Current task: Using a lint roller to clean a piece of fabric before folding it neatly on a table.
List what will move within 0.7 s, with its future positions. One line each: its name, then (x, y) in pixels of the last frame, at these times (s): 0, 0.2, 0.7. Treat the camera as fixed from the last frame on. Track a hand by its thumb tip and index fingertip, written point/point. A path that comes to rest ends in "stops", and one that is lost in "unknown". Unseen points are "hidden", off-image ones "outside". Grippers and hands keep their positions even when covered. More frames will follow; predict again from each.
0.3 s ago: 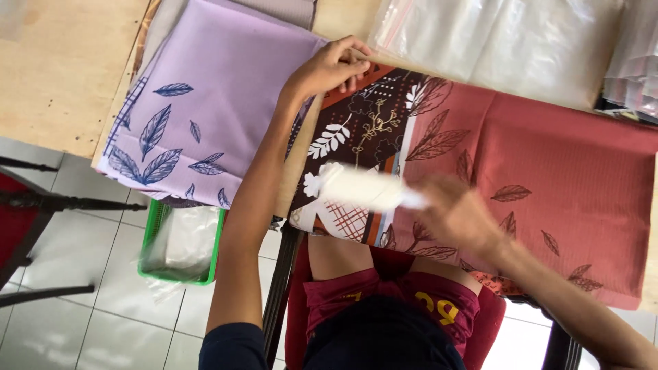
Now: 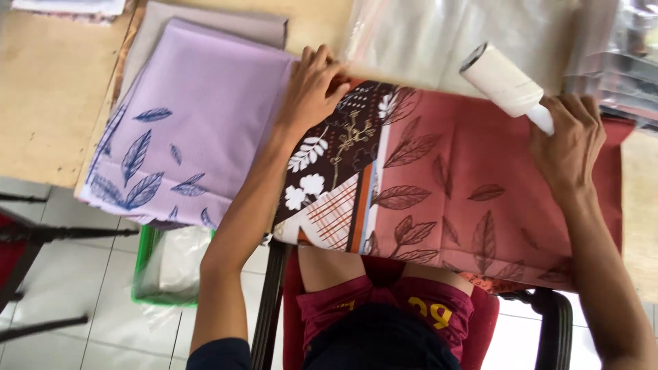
white lint roller: (506, 84) (506, 97) (523, 84)
left hand: (349, 87)/(344, 71) (353, 80)/(338, 73) (345, 68)/(336, 73)
right hand: (543, 117)/(536, 108) (542, 119)/(541, 107) (548, 107)/(559, 121)

